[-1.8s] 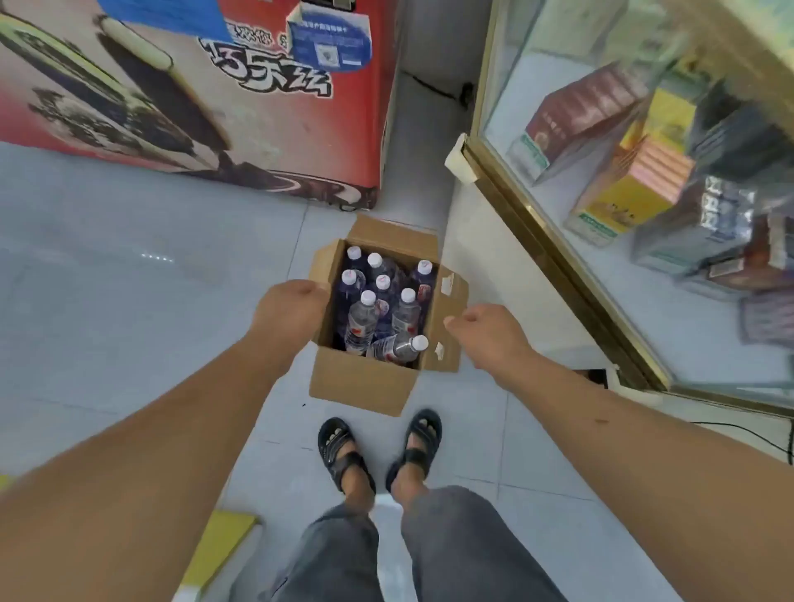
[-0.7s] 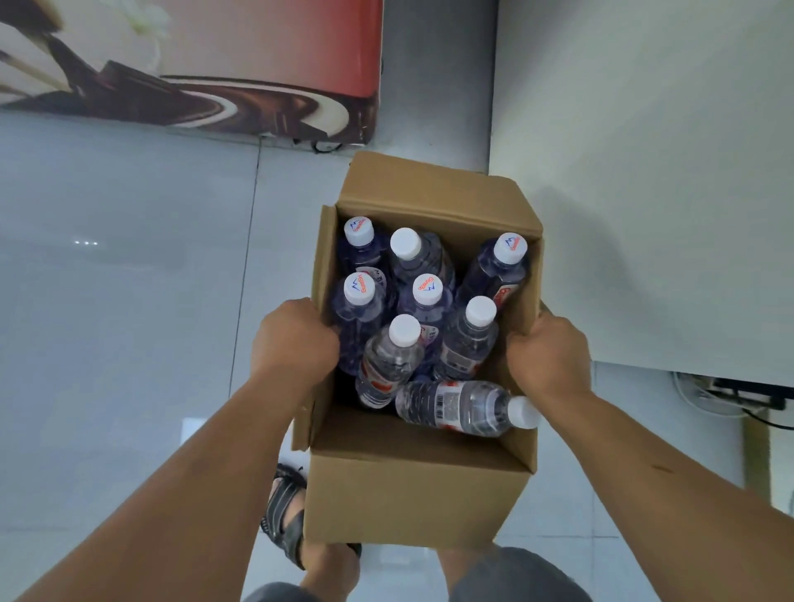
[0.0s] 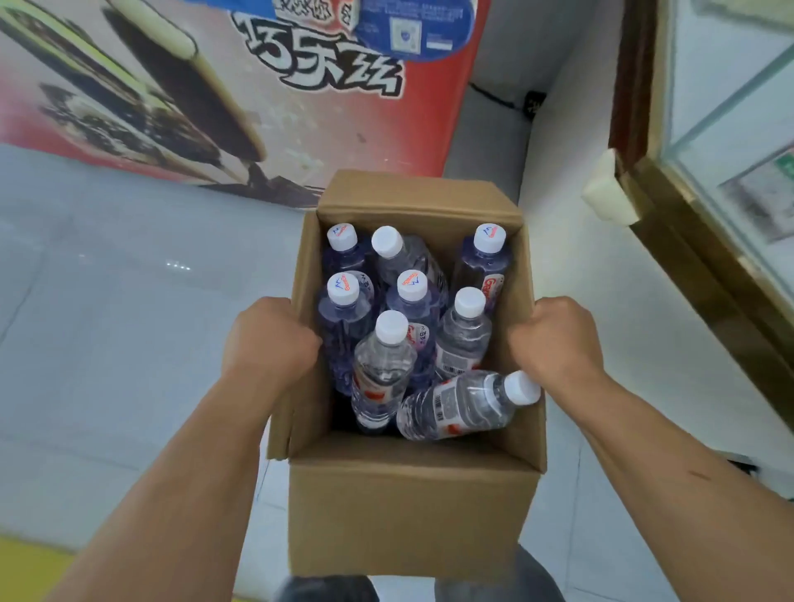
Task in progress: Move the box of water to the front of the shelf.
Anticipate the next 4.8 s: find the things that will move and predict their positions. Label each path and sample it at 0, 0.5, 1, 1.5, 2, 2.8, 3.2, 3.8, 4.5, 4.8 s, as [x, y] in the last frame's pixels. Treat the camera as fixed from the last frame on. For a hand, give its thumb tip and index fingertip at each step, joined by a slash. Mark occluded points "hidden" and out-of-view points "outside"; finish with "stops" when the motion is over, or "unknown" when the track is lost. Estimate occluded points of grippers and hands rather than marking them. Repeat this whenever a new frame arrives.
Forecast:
open cardboard box: [417, 366] [158, 301] outside outside outside outside outside outside outside outside
clear water bottle with red and white label: [462, 406] [356, 340] outside outside outside outside outside outside outside outside
clear water bottle with red and white label: [382, 370] [22, 358] outside outside outside outside outside outside outside outside
purple-tinted Ganten water bottle: [413, 323] [5, 130] hidden outside hidden hidden hidden hidden outside outside
clear water bottle with red and white label: [462, 335] [267, 103] outside outside outside outside outside outside outside outside
purple-tinted Ganten water bottle: [344, 329] outside hidden hidden hidden hidden hidden hidden outside outside
left hand: [303, 335]/[298, 335] outside unknown
right hand: [526, 329]/[532, 336] outside unknown

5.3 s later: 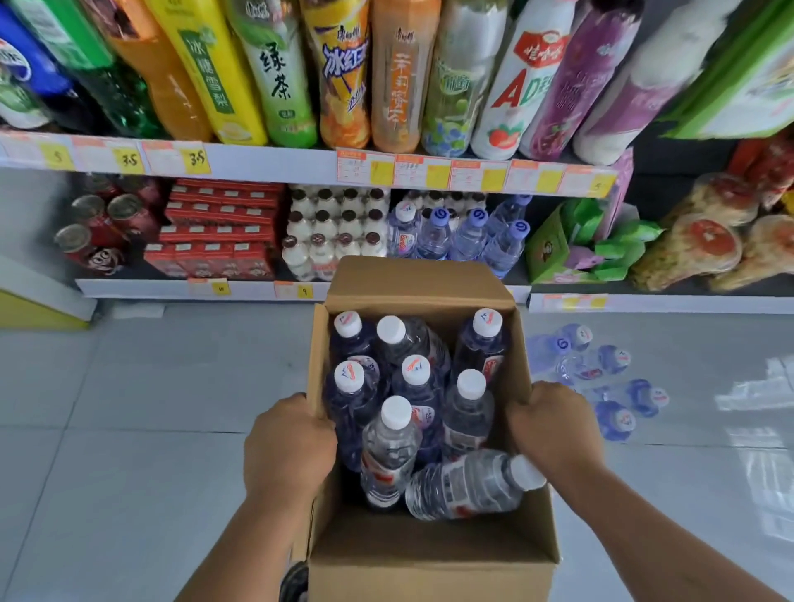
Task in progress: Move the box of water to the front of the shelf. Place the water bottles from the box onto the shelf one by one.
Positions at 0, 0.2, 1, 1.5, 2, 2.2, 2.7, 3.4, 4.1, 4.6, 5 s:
open cardboard box: [427, 428] [430, 439] [406, 443] stops
purple-tinted Ganten water bottle: [350, 410] [351, 414] [315, 404] stops
left hand: [319, 411]/[322, 427] [325, 418]/[326, 391] [376, 438]/[399, 408] unknown
right hand: [521, 404]/[525, 414] [527, 408]/[532, 400] [505, 482]/[487, 453] unknown

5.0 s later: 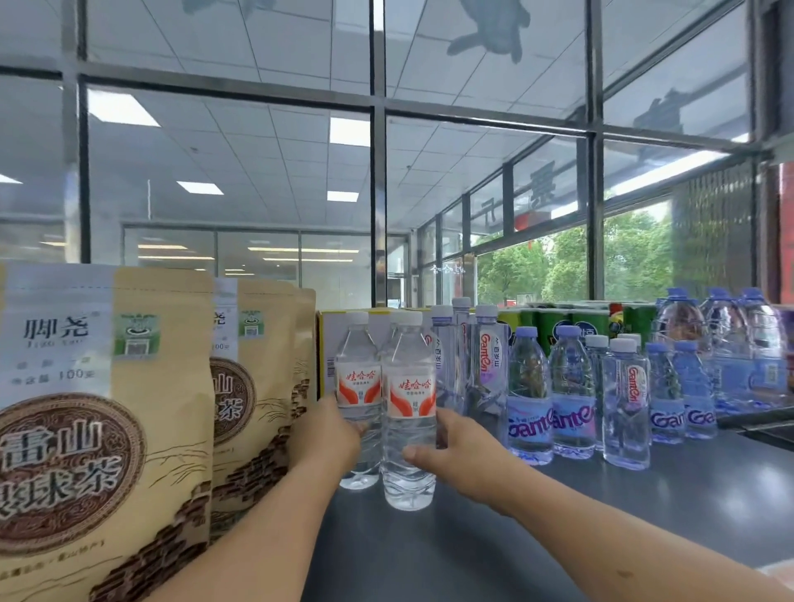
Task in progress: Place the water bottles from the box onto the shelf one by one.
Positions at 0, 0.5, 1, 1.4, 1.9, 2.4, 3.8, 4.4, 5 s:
clear water bottle with red and white label: [359, 400] [356, 391] [337, 390] [337, 390] [337, 390] [337, 390] [337, 390] [337, 390] hidden
left hand: [368, 419]/[357, 411] [420, 440]/[395, 407] outside outside unknown
right hand: [403, 454]/[405, 431] [473, 507]/[472, 455] outside unknown

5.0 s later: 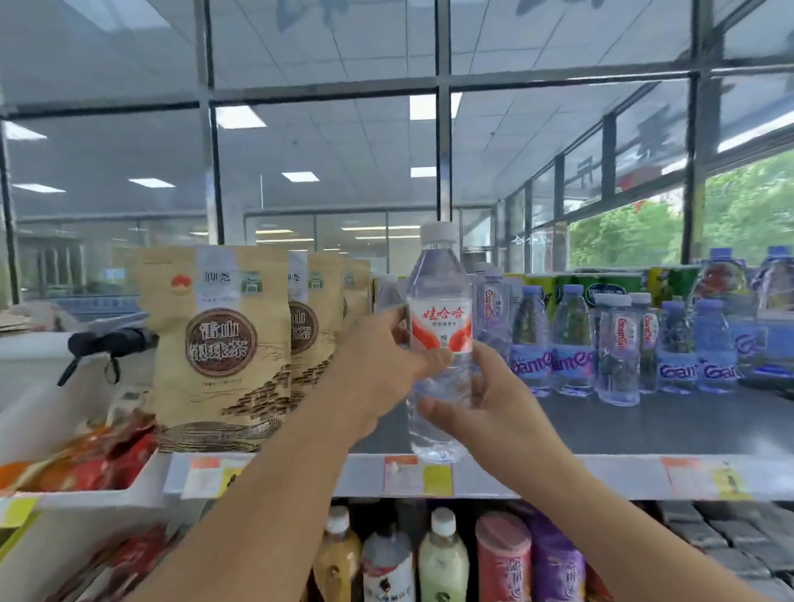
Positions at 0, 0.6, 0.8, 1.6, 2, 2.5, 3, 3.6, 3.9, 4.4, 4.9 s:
clear water bottle with red and white label: [439, 343] [377, 350] [387, 349] stops
left hand: [455, 359]/[448, 328] [380, 359]/[377, 329] [389, 355]/[388, 332] [415, 353]/[403, 316] [534, 463]/[513, 423] outside outside outside outside outside outside
right hand: [420, 403]/[440, 350] [425, 359]/[444, 343] [425, 367]/[437, 353] [419, 368]/[433, 341] [543, 490]/[531, 453] outside outside outside outside outside outside

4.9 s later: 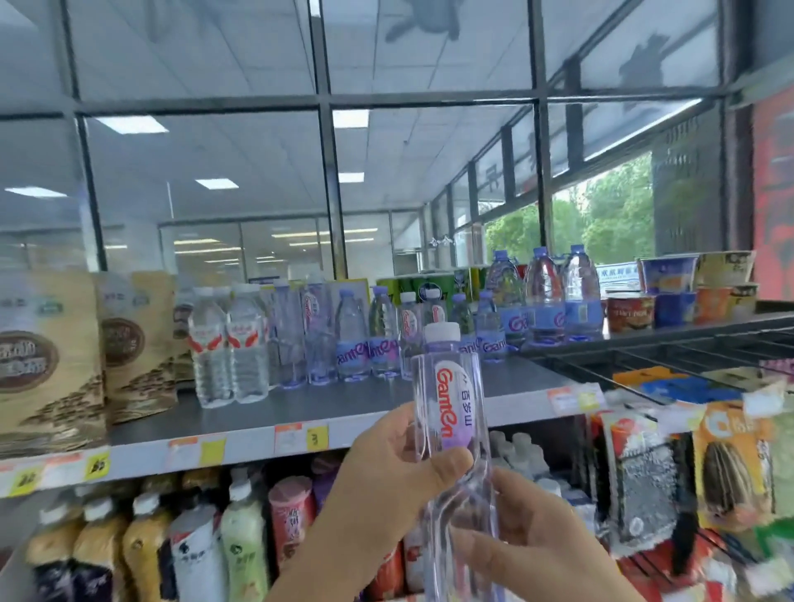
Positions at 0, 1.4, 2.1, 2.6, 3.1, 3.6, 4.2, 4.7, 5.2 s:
purple-tinted Ganten water bottle: [454, 465] [287, 351] [275, 341] [278, 341] [279, 332] stops
left hand: [471, 454]/[463, 418] [261, 363]/[262, 350] [265, 359]/[263, 350] [267, 363]/[275, 351] [292, 399]/[297, 384] outside outside outside outside
right hand: [451, 547]/[445, 466] [274, 378]/[292, 360] [275, 369]/[287, 354] [274, 365]/[293, 344] [339, 422]/[344, 396] outside outside outside outside

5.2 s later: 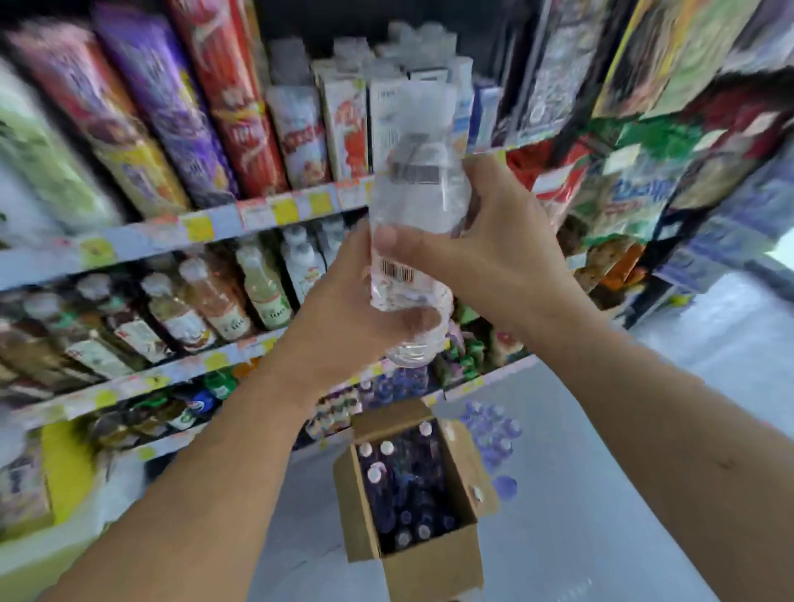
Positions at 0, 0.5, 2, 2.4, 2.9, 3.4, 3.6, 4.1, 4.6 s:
clear water bottle with red and white label: [418, 230] hidden outside outside outside hidden hidden hidden hidden
left hand: [442, 310]/[412, 233] [92, 50]/outside outside outside outside [217, 181]/[220, 135] [344, 310]/[344, 276] [378, 440]/[381, 417] [368, 461]/[374, 442]
right hand: [378, 227]/[434, 180] outside outside outside outside [245, 199]/[242, 161] [368, 331]/[367, 304] [395, 469]/[393, 453] [372, 497]/[379, 472]

